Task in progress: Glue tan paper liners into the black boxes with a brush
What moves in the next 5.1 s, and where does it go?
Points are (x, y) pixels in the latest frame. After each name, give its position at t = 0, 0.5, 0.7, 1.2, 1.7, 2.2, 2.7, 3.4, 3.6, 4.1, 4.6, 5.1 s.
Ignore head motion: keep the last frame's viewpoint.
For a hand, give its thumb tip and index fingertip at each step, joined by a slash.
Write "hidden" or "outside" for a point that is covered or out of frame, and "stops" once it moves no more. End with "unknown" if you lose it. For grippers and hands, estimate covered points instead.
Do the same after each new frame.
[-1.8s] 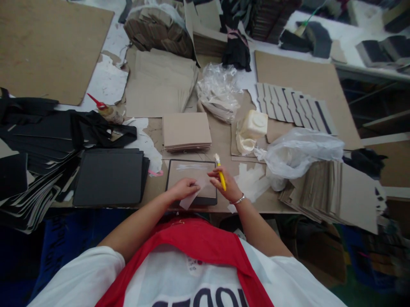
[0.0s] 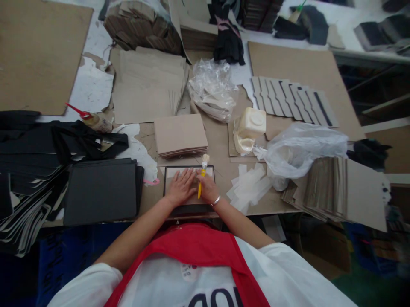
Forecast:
yellow-handled glue brush: (202, 177) (208, 174) (210, 171) (209, 176) (219, 186) (224, 184) (274, 158) (215, 180) (169, 187) (136, 191) (182, 190) (223, 183)
black rectangular box panel: (101, 193) (101, 193) (101, 193) (101, 193) (101, 193) (101, 193) (101, 193) (108, 189) (108, 189) (101, 191) (140, 202) (191, 190)
left hand: (192, 188)/(193, 174) (188, 196)/(185, 179) (186, 197)/(182, 180) (183, 189)/(179, 173) (138, 198)/(136, 205) (113, 203)/(112, 194) (169, 192)/(166, 189) (89, 192)/(66, 192) (86, 193)/(67, 192) (76, 194)/(67, 194) (99, 204)/(101, 202) (167, 187)/(164, 187)
right hand: (199, 182)/(196, 178) (205, 179)/(202, 175) (205, 175)/(202, 173) (209, 181)/(205, 178) (210, 189)/(210, 183) (218, 187)/(218, 179) (264, 154)/(259, 156) (206, 180)/(203, 171) (161, 195)/(158, 190) (131, 198)/(129, 192) (173, 195)/(173, 191) (216, 188)/(216, 183)

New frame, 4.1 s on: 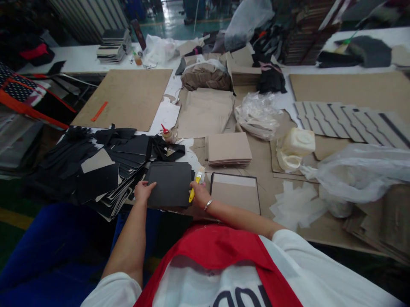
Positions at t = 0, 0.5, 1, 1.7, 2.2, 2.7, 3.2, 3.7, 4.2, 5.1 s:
yellow-handled glue brush: (195, 188) (234, 192) (270, 195) (310, 166) (330, 172) (273, 157) (228, 145) (248, 132) (270, 152) (271, 158)
black rectangular box panel: (168, 184) (198, 197) (237, 197) stops
tan paper liner: (229, 147) (229, 147) (229, 147) (229, 147) (229, 147) (229, 147) (229, 147) (229, 147) (229, 147) (233, 136)
left hand: (155, 183)/(148, 183) (174, 191)/(173, 190) (218, 189)/(213, 190) (231, 216)/(239, 206) (239, 214)/(241, 202) (239, 172)/(239, 158) (238, 171)/(237, 159) (239, 171)/(239, 159) (237, 158)/(239, 153) (230, 148)/(225, 149)
right hand: (191, 192)/(190, 188) (226, 194)/(227, 191) (262, 199)/(263, 195) (305, 167)/(301, 166) (321, 168)/(315, 168) unknown

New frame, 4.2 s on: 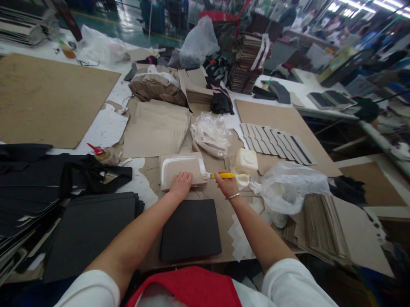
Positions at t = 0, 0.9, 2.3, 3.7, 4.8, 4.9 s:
yellow-handled glue brush: (220, 176) (220, 186) (224, 221) (220, 216) (196, 213) (186, 210)
tan paper liner: (184, 171) (178, 162) (190, 225) stops
left hand: (190, 183)/(191, 176) (172, 181)/(166, 182) (164, 234)/(163, 239) (164, 232)/(161, 238) (184, 239)/(187, 229) (185, 239)/(187, 228)
right hand: (216, 172)/(215, 174) (209, 186)/(213, 182) (216, 222)/(218, 219) (212, 221)/(214, 216) (196, 210)/(192, 208) (179, 209)/(180, 208)

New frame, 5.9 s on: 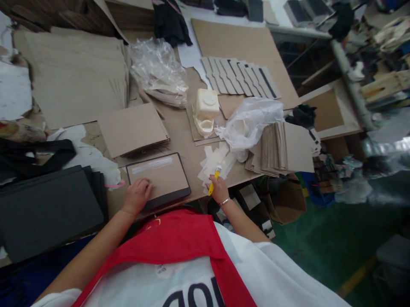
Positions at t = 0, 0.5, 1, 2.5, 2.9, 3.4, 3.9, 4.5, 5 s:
yellow-handled glue brush: (215, 180) (213, 178) (190, 167) (180, 153) (175, 156) (176, 159) (112, 191) (113, 186) (193, 179)
white strip: hidden (205, 175) (172, 184) (154, 163) (155, 163) (154, 164) (154, 164) (154, 164) hidden
black rectangular box panel: (48, 215) (48, 215) (48, 215) (48, 215) (48, 215) (48, 215) (63, 207) (56, 208) (155, 182)
left hand: (152, 185)/(150, 188) (172, 188)/(170, 174) (175, 186)/(173, 188) (134, 169)/(131, 177) (155, 177)/(155, 163) (56, 204)/(29, 202) (34, 222)/(10, 232) outside/(2, 233) (123, 189)/(126, 192)
right hand: (208, 184)/(209, 180) (204, 179)/(205, 176) (178, 173)/(183, 167) (171, 158)/(174, 153) (168, 164)/(165, 159) (173, 167)/(166, 160) (106, 203)/(106, 197) (106, 199)/(104, 195) (185, 185)/(184, 182)

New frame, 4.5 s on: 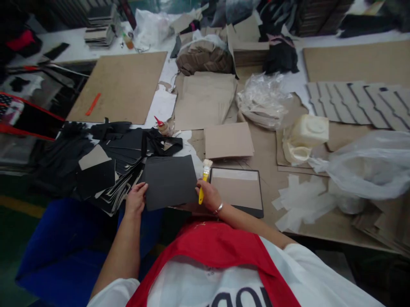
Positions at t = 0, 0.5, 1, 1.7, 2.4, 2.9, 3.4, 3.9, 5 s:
yellow-handled glue brush: (204, 182) (273, 205) (292, 179) (227, 125) (275, 148) (253, 149) (271, 157) (288, 178) (268, 188)
black rectangular box panel: (170, 182) (232, 192) stops
tan paper liner: (229, 141) (229, 141) (229, 141) (229, 141) (227, 141) (228, 123) (232, 136) (243, 158) (232, 188)
left hand: (149, 184)/(146, 184) (209, 186)/(207, 190) (219, 177)/(218, 173) (237, 168)/(235, 155) (232, 157)/(232, 150) (222, 138)/(223, 136) (224, 158)/(217, 158) (233, 171)/(226, 168) (210, 195)/(209, 198)
right hand: (197, 189)/(196, 186) (262, 207)/(260, 204) (289, 176)/(282, 169) (225, 123)/(224, 128) (272, 144)/(270, 146) (250, 154)/(247, 150) (256, 156)/(262, 153) (273, 175)/(280, 174) (258, 188)/(260, 189)

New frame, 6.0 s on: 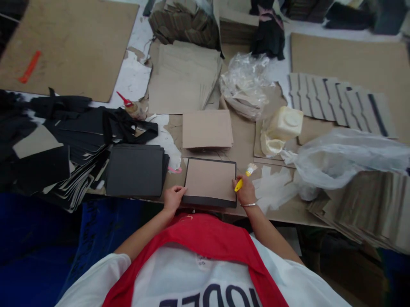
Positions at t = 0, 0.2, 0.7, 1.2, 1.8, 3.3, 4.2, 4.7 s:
yellow-handled glue brush: (244, 178) (243, 178) (244, 179) (244, 179) (242, 177) (273, 199) (273, 183) (240, 167)
white strip: hidden hidden hidden hidden hidden hidden (234, 195) (210, 166)
left hand: (186, 188)/(185, 191) (185, 188)/(185, 190) (186, 188)/(185, 191) (187, 188)/(185, 191) (186, 188)/(184, 191) (207, 195)/(208, 188) (232, 204)/(230, 202) (194, 167)/(191, 173)
right hand: (233, 180)/(236, 178) (233, 180)/(236, 178) (234, 181)/(236, 178) (235, 181)/(236, 178) (234, 181)/(237, 177) (266, 198)/(266, 194) (257, 180)/(265, 177) (231, 168)/(235, 164)

